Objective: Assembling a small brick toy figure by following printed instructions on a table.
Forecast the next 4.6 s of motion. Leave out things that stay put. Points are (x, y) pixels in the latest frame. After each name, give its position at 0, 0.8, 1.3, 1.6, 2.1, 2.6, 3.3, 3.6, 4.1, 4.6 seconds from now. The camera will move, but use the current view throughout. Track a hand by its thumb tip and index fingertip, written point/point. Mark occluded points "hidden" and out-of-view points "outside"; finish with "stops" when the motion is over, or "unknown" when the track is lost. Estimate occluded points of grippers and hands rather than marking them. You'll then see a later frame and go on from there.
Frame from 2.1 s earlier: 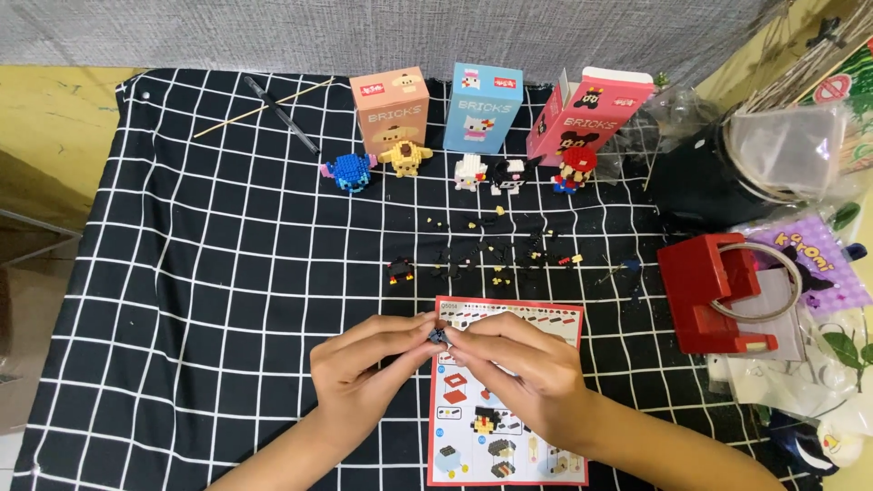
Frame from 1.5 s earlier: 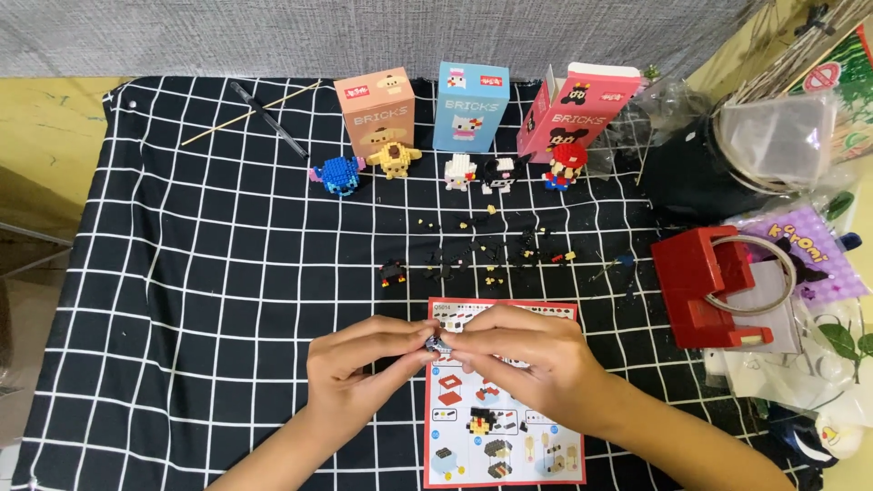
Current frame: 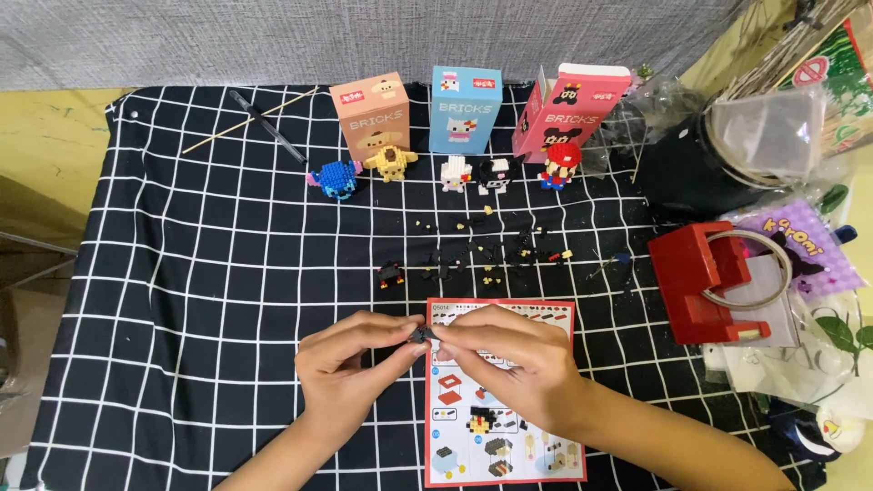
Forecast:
small black brick plate: (421, 334) (423, 336) (427, 340) (438, 322) (476, 342) (477, 351) hidden hidden hidden hidden
left hand: (427, 352)/(413, 329) (426, 355)/(415, 333) (428, 363)/(419, 340) (441, 346)/(438, 320) (476, 354)/(480, 337) (479, 363)/(480, 347) (458, 417)/(470, 395) (449, 419)/(464, 393) (453, 426)/(461, 408) (460, 426)/(466, 414)
right hand: (449, 352)/(435, 327) (445, 357)/(432, 332) (456, 356)/(437, 334) (448, 332)/(444, 313) (543, 265)/(536, 251) (539, 286)/(531, 287) (539, 283)/(529, 280) (533, 279)/(532, 265) (544, 287)/(536, 273) (543, 287)/(539, 281)

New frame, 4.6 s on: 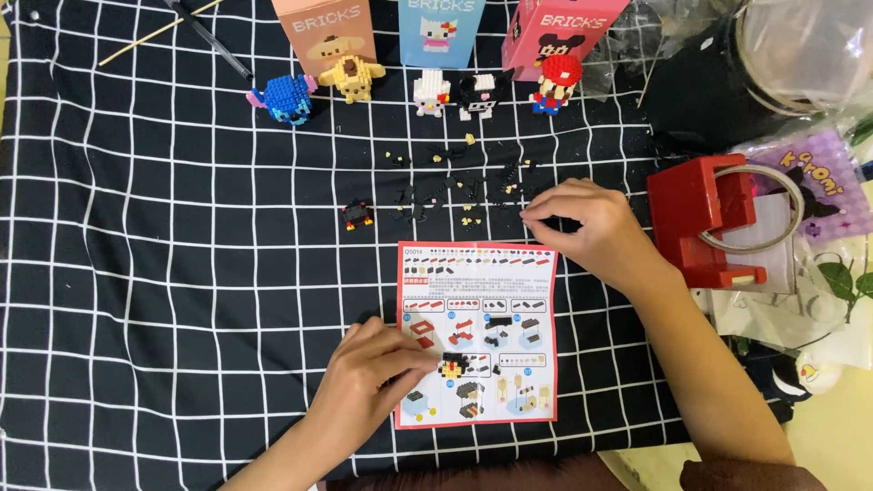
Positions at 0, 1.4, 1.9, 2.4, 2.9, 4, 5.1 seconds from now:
left hand: (432, 372)/(438, 361) (444, 385)/(436, 359) (443, 383)/(435, 360) (439, 378)/(437, 358) (440, 376)/(438, 360) (434, 366)/(437, 353) (445, 365)/(440, 353)
right hand: (528, 227)/(523, 221) (481, 356)/(461, 329) (456, 386)/(443, 354) (458, 383)/(451, 361) (458, 381)/(458, 362) (461, 377)/(456, 357) (457, 379)/(467, 366)

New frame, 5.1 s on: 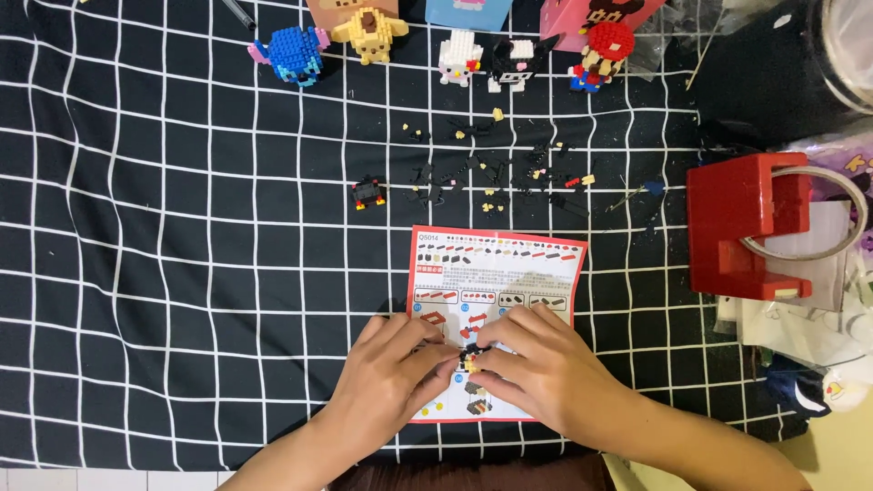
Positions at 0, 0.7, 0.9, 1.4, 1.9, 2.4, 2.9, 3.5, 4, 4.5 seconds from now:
left hand: (457, 363)/(451, 350) (453, 364)/(459, 351) (457, 365)/(445, 353) (445, 355)/(462, 348) (453, 364)/(460, 354) (455, 368)/(457, 350) (444, 345)/(446, 329) (472, 428)/(490, 394) (482, 413)/(490, 383) (485, 421)/(491, 381)
right hand: (469, 379)/(481, 366) (472, 376)/(486, 368) (474, 377)/(487, 369) (472, 376)/(490, 370) (472, 376)/(489, 370) (489, 379)/(485, 353) (499, 343)/(486, 336) (491, 347)/(478, 355) (492, 340)/(484, 328) (488, 343)/(466, 354)

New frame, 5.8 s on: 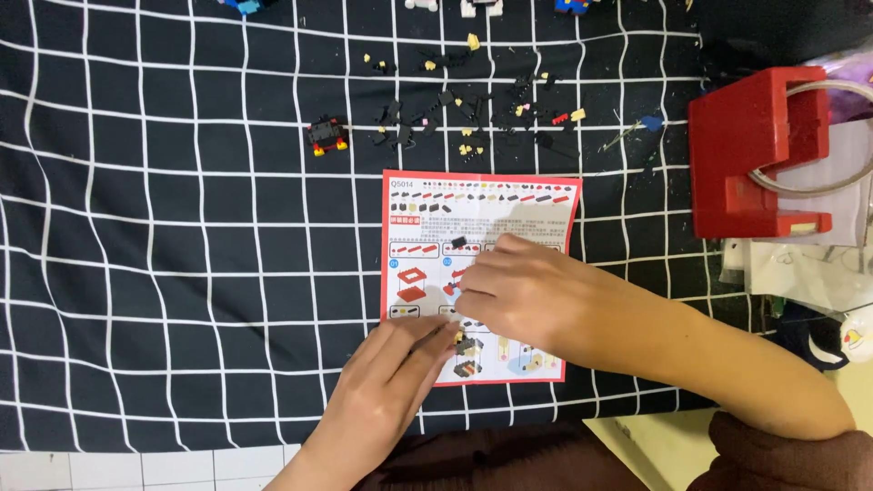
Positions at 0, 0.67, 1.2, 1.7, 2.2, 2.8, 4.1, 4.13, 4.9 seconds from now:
partly built black, tan and red brick head: (461, 337) (451, 327) (451, 330) (448, 331) (438, 335) (435, 368) (445, 333) stops
left hand: (449, 354)/(455, 326) (430, 358)/(447, 332) (443, 356)/(412, 362) (479, 344)/(423, 335) (447, 349)/(433, 329) (431, 368)/(423, 375) (433, 345)/(430, 331) (436, 346)/(429, 332) (453, 354)/(435, 328)
right hand: (483, 304)/(494, 325) (485, 310)/(487, 324) (477, 313)/(474, 324) (461, 317)/(447, 320) (455, 313)/(480, 328) (459, 316)/(478, 329) (461, 316)/(441, 320) (462, 317)/(442, 321) (473, 310)/(453, 314)

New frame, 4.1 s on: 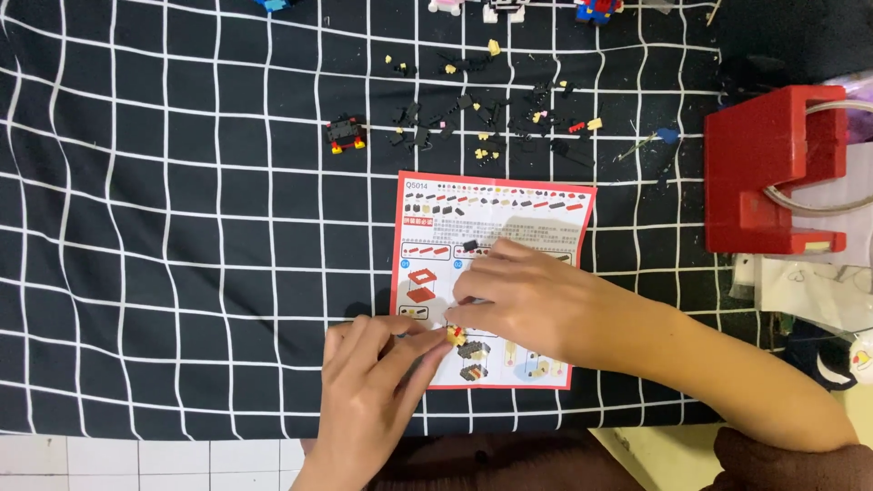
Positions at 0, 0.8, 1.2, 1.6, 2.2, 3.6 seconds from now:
left hand: (445, 347)/(439, 332) (462, 356)/(445, 329) (461, 346)/(447, 327) (454, 347)/(441, 324) (449, 346)/(458, 331) (457, 382)/(463, 330)
right hand: (472, 318)/(452, 322) (483, 313)/(463, 315) (480, 303)/(494, 327) (480, 305)/(467, 323) (475, 309)/(456, 323) (478, 303)/(503, 312)

